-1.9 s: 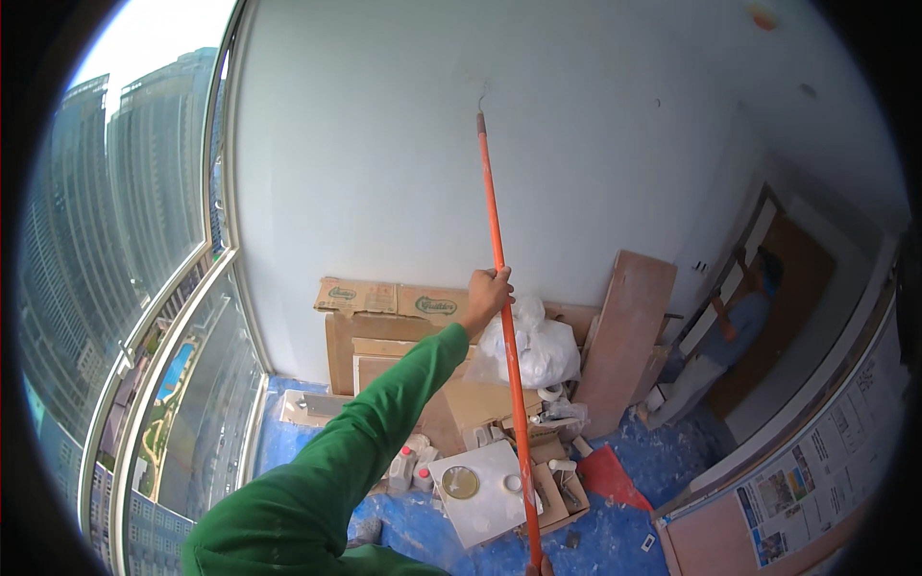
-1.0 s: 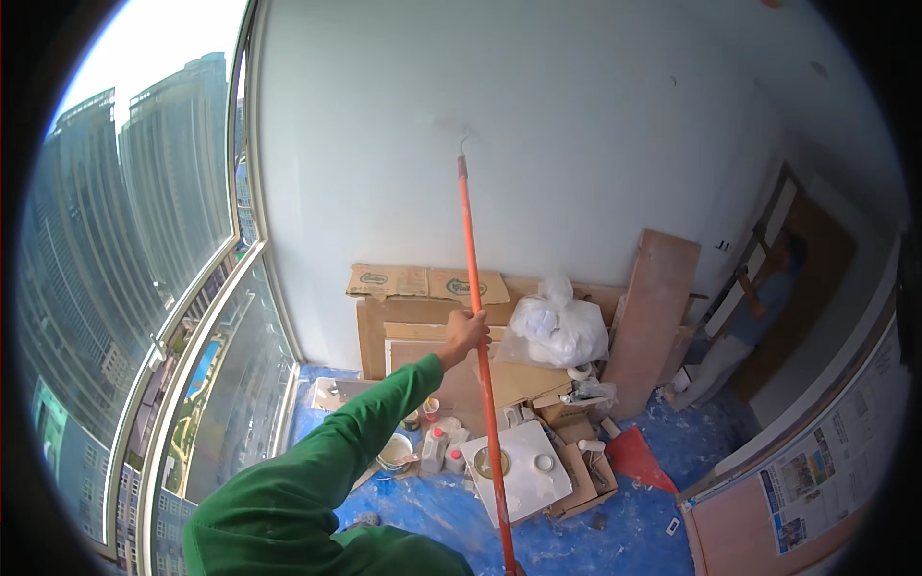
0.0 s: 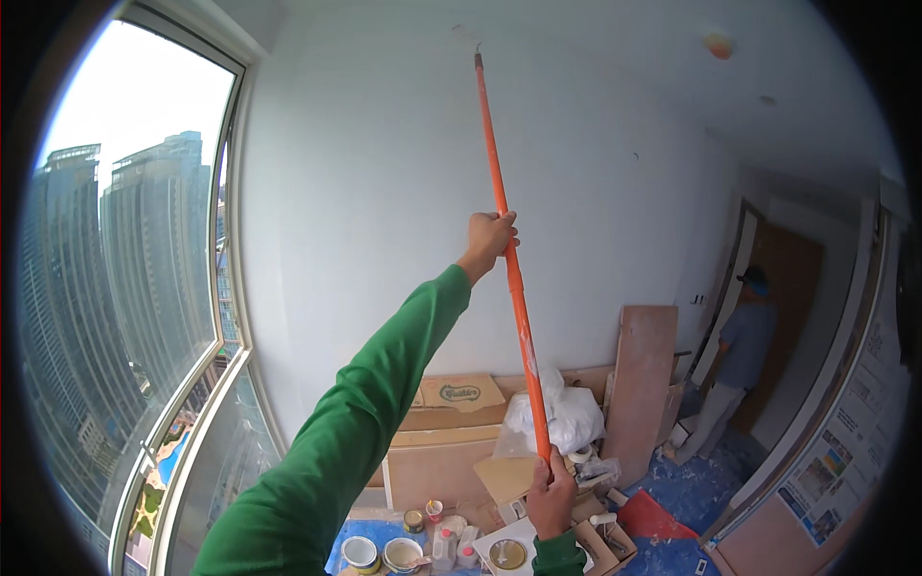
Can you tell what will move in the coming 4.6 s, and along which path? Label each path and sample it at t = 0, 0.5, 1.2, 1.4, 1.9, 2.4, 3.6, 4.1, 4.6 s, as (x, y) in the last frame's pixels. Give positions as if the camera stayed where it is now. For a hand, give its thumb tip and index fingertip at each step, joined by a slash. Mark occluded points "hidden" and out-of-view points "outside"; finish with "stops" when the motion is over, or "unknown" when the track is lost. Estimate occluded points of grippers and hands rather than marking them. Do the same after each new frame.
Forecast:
paint roller on orange extension pole: (513, 271) (497, 310) (495, 248) (493, 291) (471, 373) (465, 461) (442, 538) (443, 537) (444, 502)
left hand: (511, 214)/(511, 225) (494, 254)/(498, 265) (486, 173)/(488, 182) (487, 215)/(489, 224) (461, 298)/(465, 308) (452, 411)/(459, 417) (434, 510)/(440, 516) (433, 499)/(438, 506) (434, 464)/(440, 473)
right hand: (541, 463)/(548, 448) (521, 491)/(531, 473) (524, 433)/(519, 417) (520, 484)/(520, 468) outside outside outside outside outside

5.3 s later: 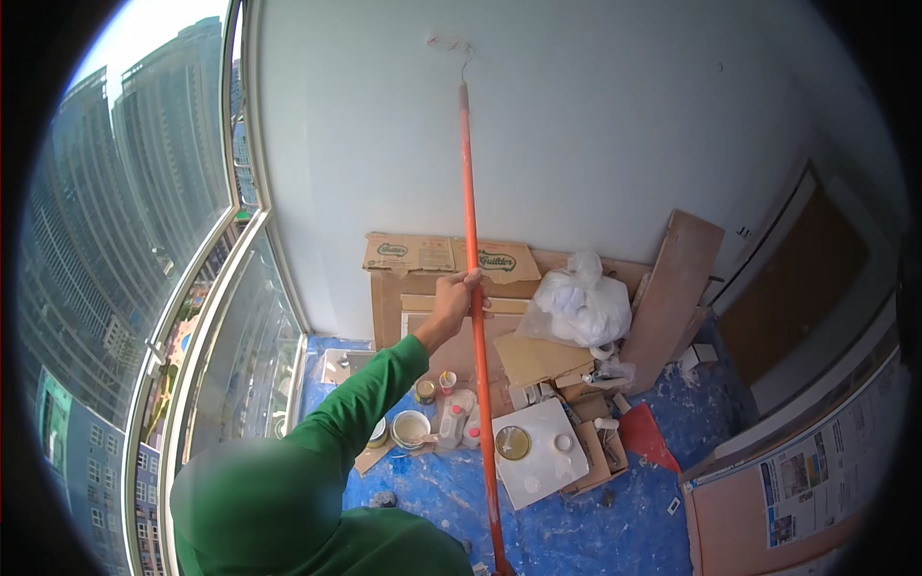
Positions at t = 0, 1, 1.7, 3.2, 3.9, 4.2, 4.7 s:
paint roller on orange extension pole: (478, 324) (473, 427) (504, 406) (517, 415) (522, 364) (535, 304) (518, 305)
left hand: (478, 271)/(484, 283) (469, 391)/(472, 399) (500, 365)/(503, 381) (511, 370)/(513, 385) (524, 316)/(527, 335) (537, 247)/(538, 269) (520, 247)/(520, 265)
right hand: (493, 575)/(503, 564) outside outside outside outside (539, 553)/(550, 544) (530, 557)/(540, 546)

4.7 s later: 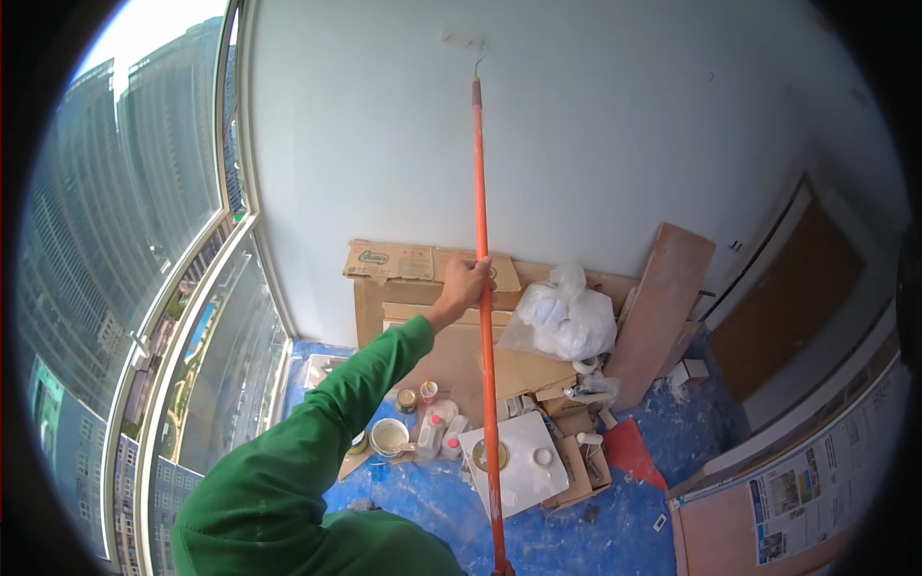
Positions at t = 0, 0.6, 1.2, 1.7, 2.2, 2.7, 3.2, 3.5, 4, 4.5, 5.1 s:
paint roller on orange extension pole: (486, 317) (443, 404) (484, 407) (491, 353) (518, 245) (573, 151) (581, 120) (546, 220) (508, 341) (477, 391) (466, 416)
left hand: (488, 258)/(489, 277) (445, 364)/(447, 380) (483, 362)/(486, 379) (498, 302)/(497, 320) (524, 170)/(523, 188) (576, 70)/(570, 81) (585, 46)/(578, 58) (550, 108)/(544, 122) (511, 256)/(515, 271) (477, 335)/(481, 346) (465, 369)/(468, 380)
right hand: (496, 572)/(507, 562) outside outside outside/(496, 569) (499, 520)/(508, 506) (549, 434)/(562, 414) (565, 395)/(572, 381) (522, 510)/(535, 494) outside outside outside

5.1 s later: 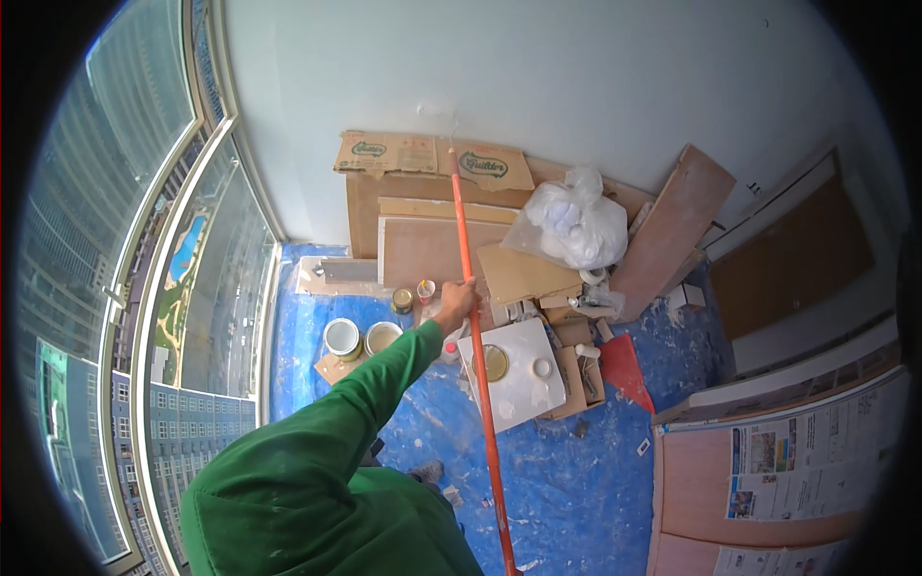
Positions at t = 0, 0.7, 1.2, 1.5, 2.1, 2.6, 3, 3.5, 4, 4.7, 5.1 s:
paint roller on orange extension pole: (475, 331) (506, 334) (534, 286) (542, 267) (522, 328) (516, 338) (544, 312) (584, 248) (646, 158) (771, 83) (699, 146)
left hand: (474, 277)/(477, 289) (504, 270)/(501, 281) (539, 217)/(537, 235) (549, 195)/(546, 210) (519, 276)/(518, 288) (512, 284)/(510, 295) (543, 254)/(541, 269) (593, 161)/(586, 178) (651, 81)/(642, 90) (756, 27)/(742, 35) (694, 63)/(686, 77)
right hand: outside/(518, 573) (532, 573)/(541, 563) (529, 549)/(538, 538) (533, 535)/(542, 525) (545, 564)/(554, 556) (548, 565)/(556, 556) (552, 555)/(562, 545) (552, 511)/(560, 500) (582, 447)/(587, 433) (731, 315)/(722, 308) (627, 414)/(627, 405)

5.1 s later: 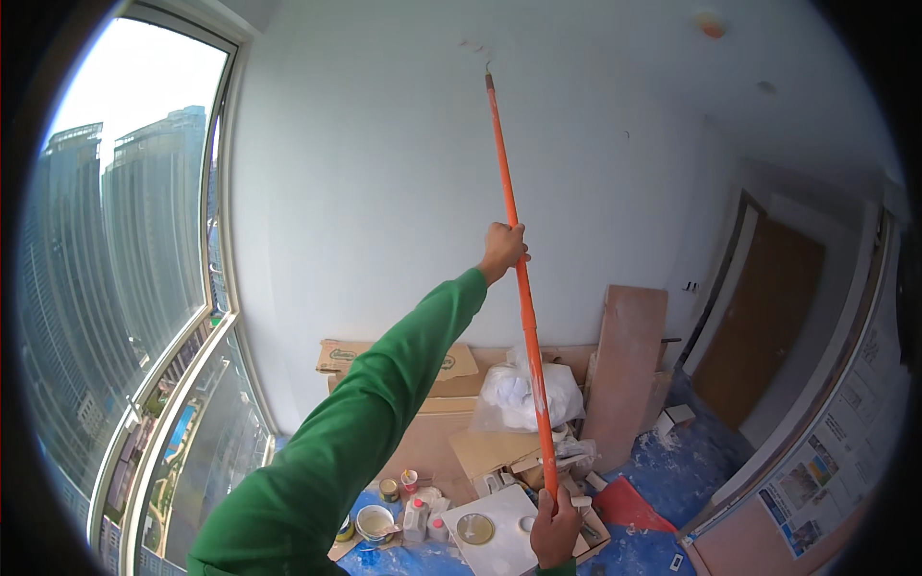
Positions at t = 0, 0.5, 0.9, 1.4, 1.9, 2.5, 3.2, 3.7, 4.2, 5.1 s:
paint roller on orange extension pole: (523, 285) (492, 400) (477, 461) (486, 485) (463, 447) (513, 416) (544, 425) (546, 426) (535, 423) (505, 425)
left hand: (520, 227)/(519, 241) (483, 325)/(484, 341) (470, 412)/(471, 428) (484, 462)/(488, 472) (457, 435)/(461, 438) (377, 327)/(365, 307) (386, 265)/(381, 240) stops
right hand: (544, 494)/(550, 491) outside outside outside (465, 532)/(470, 537) (478, 514)/(484, 521) (491, 528)/(495, 538) (489, 531)/(491, 541) (481, 520)/(483, 531) (466, 517)/(471, 527)

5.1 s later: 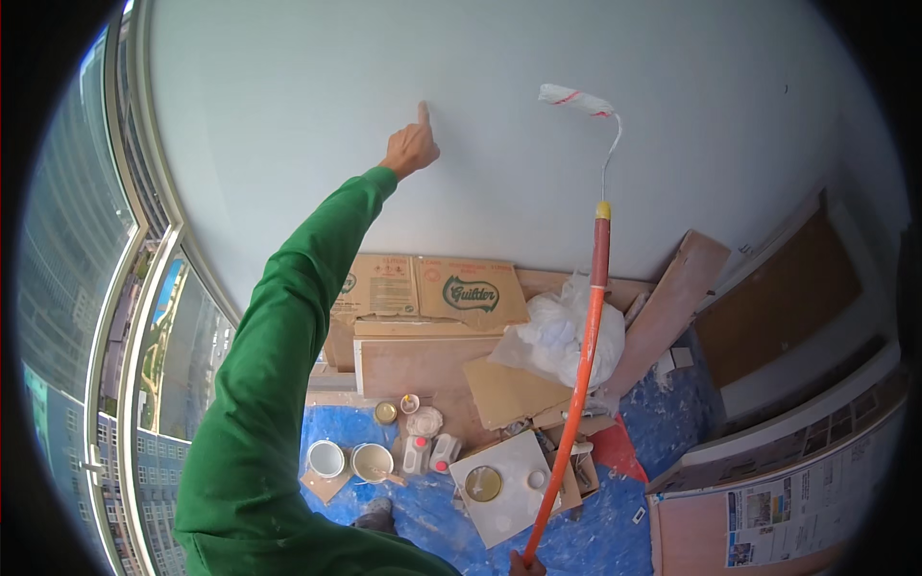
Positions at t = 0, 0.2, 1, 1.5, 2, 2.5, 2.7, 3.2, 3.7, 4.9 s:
paint roller on orange extension pole: (571, 432) (565, 431) (495, 430) (445, 412) (452, 414) (455, 428) (454, 402) (454, 431) (468, 432) (485, 453)
left hand: (425, 144)/(417, 103) (424, 136)/(420, 94) (473, 350)/(476, 363) (451, 333)/(453, 348) (455, 331)/(457, 349) (451, 342)/(453, 360) (454, 322)/(454, 342) (456, 355)/(456, 370) (469, 354)/(470, 370) (484, 378)/(485, 391)
right hand: (513, 552)/(517, 562) (511, 552)/(514, 563) (490, 537)/(485, 546) (448, 489)/(441, 500) (456, 488)/(450, 498) (465, 495)/(459, 507) (464, 484)/(457, 496) (462, 501)/(455, 516) (476, 499)/(467, 513) (494, 519)/(488, 528)

